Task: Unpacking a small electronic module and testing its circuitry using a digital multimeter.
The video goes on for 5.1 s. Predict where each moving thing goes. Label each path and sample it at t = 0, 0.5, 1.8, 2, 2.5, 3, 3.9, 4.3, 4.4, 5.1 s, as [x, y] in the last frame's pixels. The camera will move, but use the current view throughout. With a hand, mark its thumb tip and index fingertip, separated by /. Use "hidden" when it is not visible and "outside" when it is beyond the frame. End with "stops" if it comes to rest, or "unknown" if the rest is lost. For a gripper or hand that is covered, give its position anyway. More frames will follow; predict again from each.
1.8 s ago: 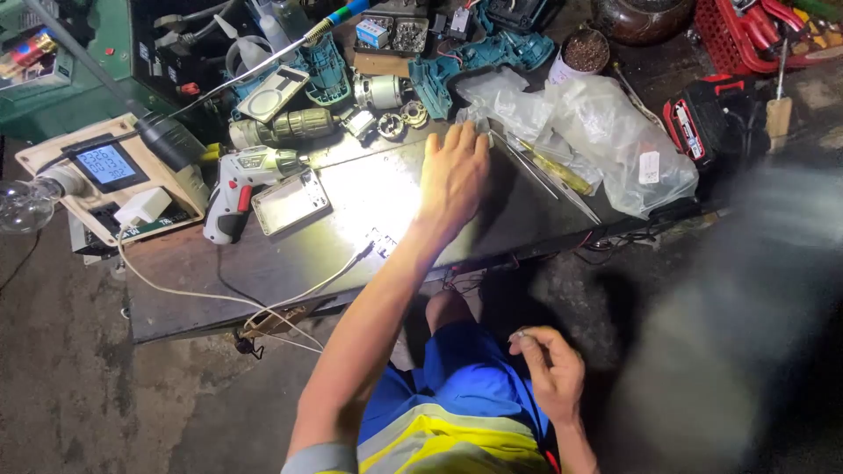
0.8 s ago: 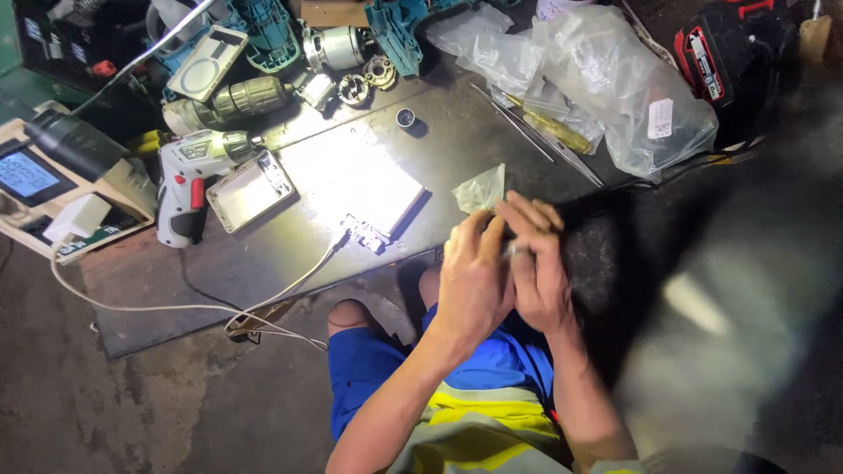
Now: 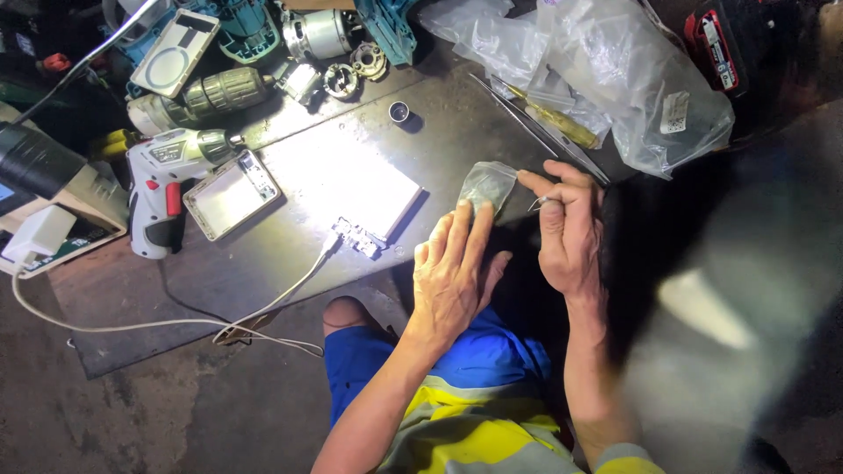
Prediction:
small crumpled clear bag: [486, 188] [481, 191] [507, 168] stops
oblong clear plastic bag: [507, 45] [507, 45] [505, 87] [506, 74] [506, 74] [506, 74] [465, 59] [452, 46] stops
wide clear plastic bag: [458, 17] [458, 17] [458, 17] [482, 18] [469, 52] [452, 131] [437, 135] stops
large plastic bag with white label: [639, 79] [639, 79] [639, 79] [639, 79] [639, 79] [639, 79] [641, 71] [659, 37] [662, 37] [656, 46]
left hand: [507, 251]/[491, 207] [508, 249]/[481, 209] [485, 138]/[464, 118] [451, 64]/[468, 15] [453, 57]/[447, 58] [428, 114]/[414, 72] [452, 124]/[456, 122] [479, 142]/[484, 129] [520, 117]/[531, 83] [505, 89]/[506, 64]
right hand: [551, 202]/[544, 207] [552, 212]/[539, 214] [549, 209]/[539, 211] [551, 211]/[540, 209] [549, 215]/[540, 213] [549, 215]/[539, 213] [614, 115]/[600, 102] [666, 55]/[644, 52] [667, 57]/[645, 56] [630, 80]/[617, 80]

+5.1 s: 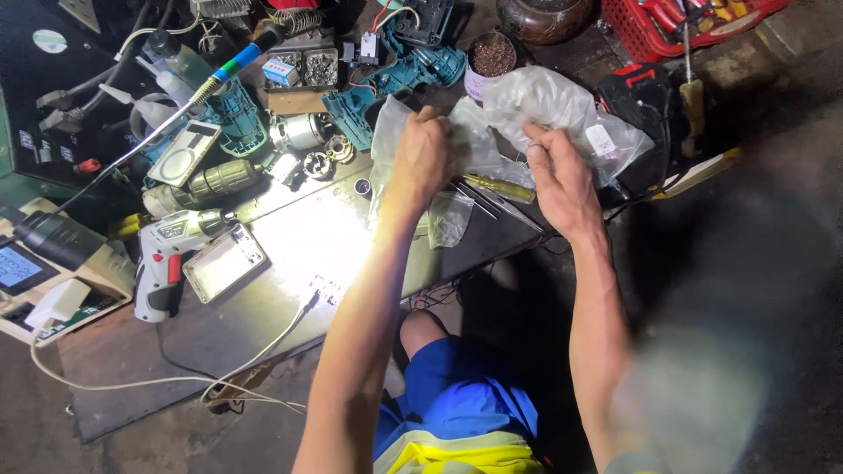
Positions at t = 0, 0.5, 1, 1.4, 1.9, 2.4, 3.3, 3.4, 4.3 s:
small zip bag of metal parts: [464, 129] [394, 196] [321, 343] [302, 368] [287, 380] [285, 382] [292, 384] stops
large plastic bag with white label: [562, 121] [570, 140] [570, 140] [570, 140] hidden hidden hidden hidden hidden
tiny metal connector: hidden hidden [441, 323] [401, 354] [385, 368] [383, 371] [383, 380] [382, 381] [377, 385]
left hand: [452, 160]/[450, 141] [418, 225]/[417, 186] [381, 368]/[373, 313] [367, 391]/[363, 338] [352, 402]/[348, 359] [348, 404]/[348, 365] [356, 402]/[355, 372] [357, 402]/[356, 372] [348, 398]/[358, 377]
right hand: [533, 149]/[526, 149] [546, 188]/[543, 176] [445, 322]/[444, 314] [404, 362]/[402, 345] [388, 379]/[383, 353] [387, 381]/[384, 353] [389, 388]/[384, 365] [389, 388]/[382, 366] [384, 390]/[378, 387]

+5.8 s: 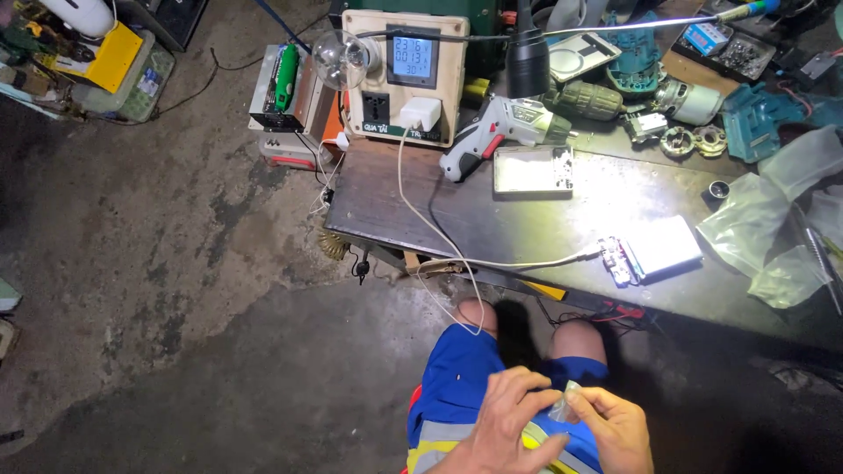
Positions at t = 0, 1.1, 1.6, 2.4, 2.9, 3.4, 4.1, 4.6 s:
small zip bag of metal parts: [565, 403] [548, 398] [552, 404] [550, 406] [555, 401] stops
left hand: [565, 434]/[558, 396] [534, 395]/[535, 402] [545, 400]/[546, 404] [542, 398]/[546, 402] [554, 413]/[555, 400] [546, 405]/[546, 416] [543, 405]/[547, 411] [549, 408]/[544, 415]
right hand: [571, 397]/[565, 408] [549, 404]/[546, 406] [554, 411]/[551, 400] [554, 406]/[554, 407] [563, 404]/[561, 402] [556, 407]/[550, 411] [556, 414]/[558, 412] [559, 406]/[555, 412]

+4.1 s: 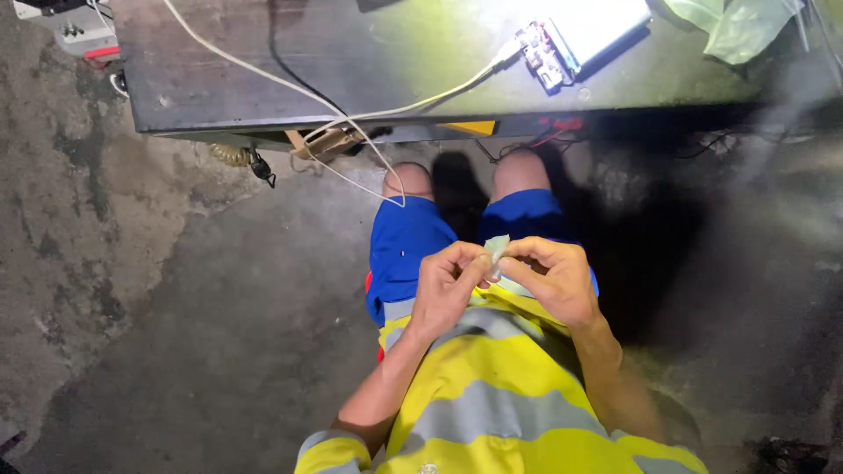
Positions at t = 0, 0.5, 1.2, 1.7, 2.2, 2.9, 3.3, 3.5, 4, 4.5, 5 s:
left hand: [487, 260]/[492, 265] [494, 261]/[489, 270] [481, 270]/[482, 276] [478, 270]/[475, 275] [479, 275]/[479, 275] [474, 260]/[472, 266] [501, 267]/[500, 257] [490, 260]/[494, 257] [483, 264]/[486, 267] [467, 255]/[464, 261] [476, 258]/[473, 260]
right hand: [503, 263]/[504, 260] [506, 252]/[503, 260] [498, 260]/[492, 262] [499, 257]/[497, 263] [497, 257]/[494, 265] [510, 249]/[508, 259] [506, 254]/[503, 262] [507, 250]/[501, 256] [494, 259]/[494, 265] [522, 252]/[517, 261] [504, 268]/[498, 258]

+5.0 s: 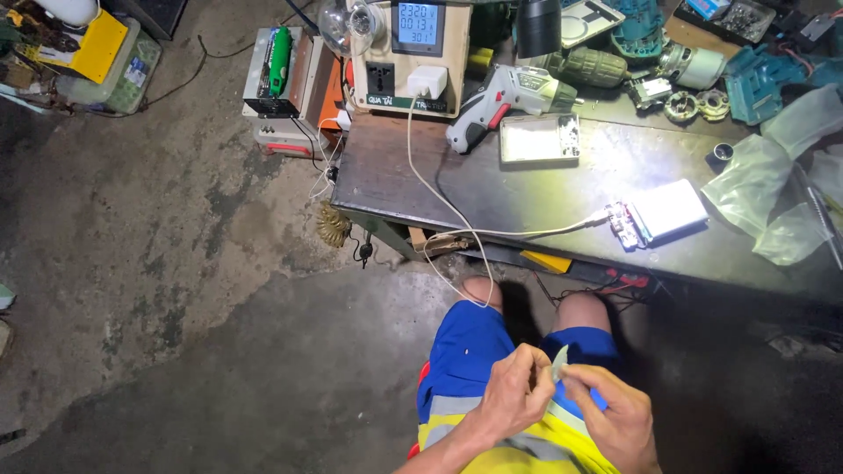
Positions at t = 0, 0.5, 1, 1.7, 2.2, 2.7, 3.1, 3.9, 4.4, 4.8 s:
small zip bag of metal parts: [558, 363] [557, 358] [569, 356] [563, 369] [559, 361] [563, 366] [561, 381] [561, 372] [579, 349] [610, 315]
left hand: [543, 371]/[540, 371] [553, 377]/[549, 377] [547, 367]/[545, 372] [559, 378]/[556, 384] [557, 380]/[551, 382] [563, 385]/[559, 386] [568, 383]/[561, 362] [570, 366]/[568, 371] [593, 358]/[593, 320] [611, 308]/[615, 298]
right hand: [568, 386]/[563, 375] [568, 383]/[569, 374] [572, 372]/[575, 366] [572, 381]/[574, 373] [573, 383]/[575, 382] [572, 382]/[573, 359] [573, 387]/[565, 382] [585, 377]/[577, 365] [605, 359]/[607, 355] [627, 322]/[632, 311]

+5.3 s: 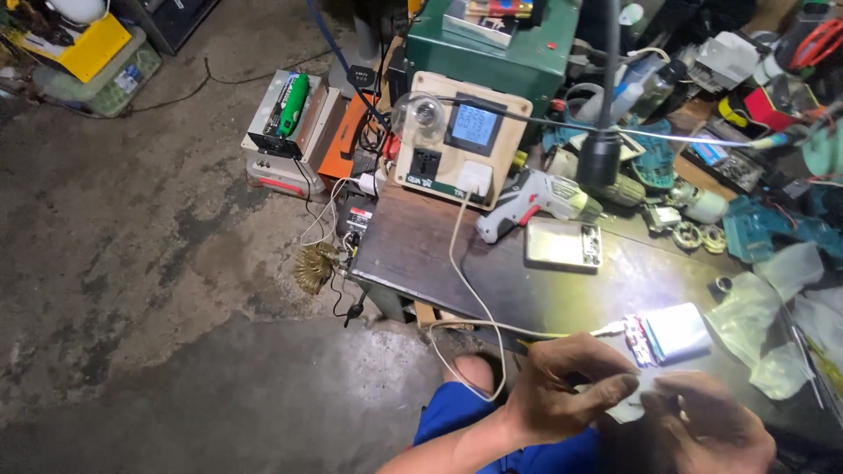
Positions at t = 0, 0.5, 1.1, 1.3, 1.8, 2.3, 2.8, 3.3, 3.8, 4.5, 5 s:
small zip bag of metal parts: [627, 402] [601, 358] [575, 367] [563, 385] [574, 426] [630, 439] [831, 320] [831, 320] [831, 320] hidden hidden
small black loupe: [722, 286] [722, 286] [722, 286] [722, 286] [722, 286] [722, 286] [722, 286] [722, 286] [722, 286] [715, 294] [676, 352]
left hand: [629, 384]/[631, 376] [579, 323]/[582, 315] [539, 323]/[539, 323] [535, 338]/[533, 343] [559, 389]/[556, 405] [645, 421]/[643, 427] [649, 371]/[616, 318] [634, 359]/[618, 309] [639, 355]/[622, 312] [641, 359]/[627, 310] [596, 322]/[630, 311]
right hand: [642, 392]/[659, 384] [611, 338]/[606, 338] [580, 361]/[576, 355] [568, 378]/[568, 370] [568, 412]/[571, 403] [650, 435]/[647, 433] outside [742, 377]/[746, 377] [707, 296]/[733, 284] [702, 291]/[721, 287] [659, 352]/[661, 368]

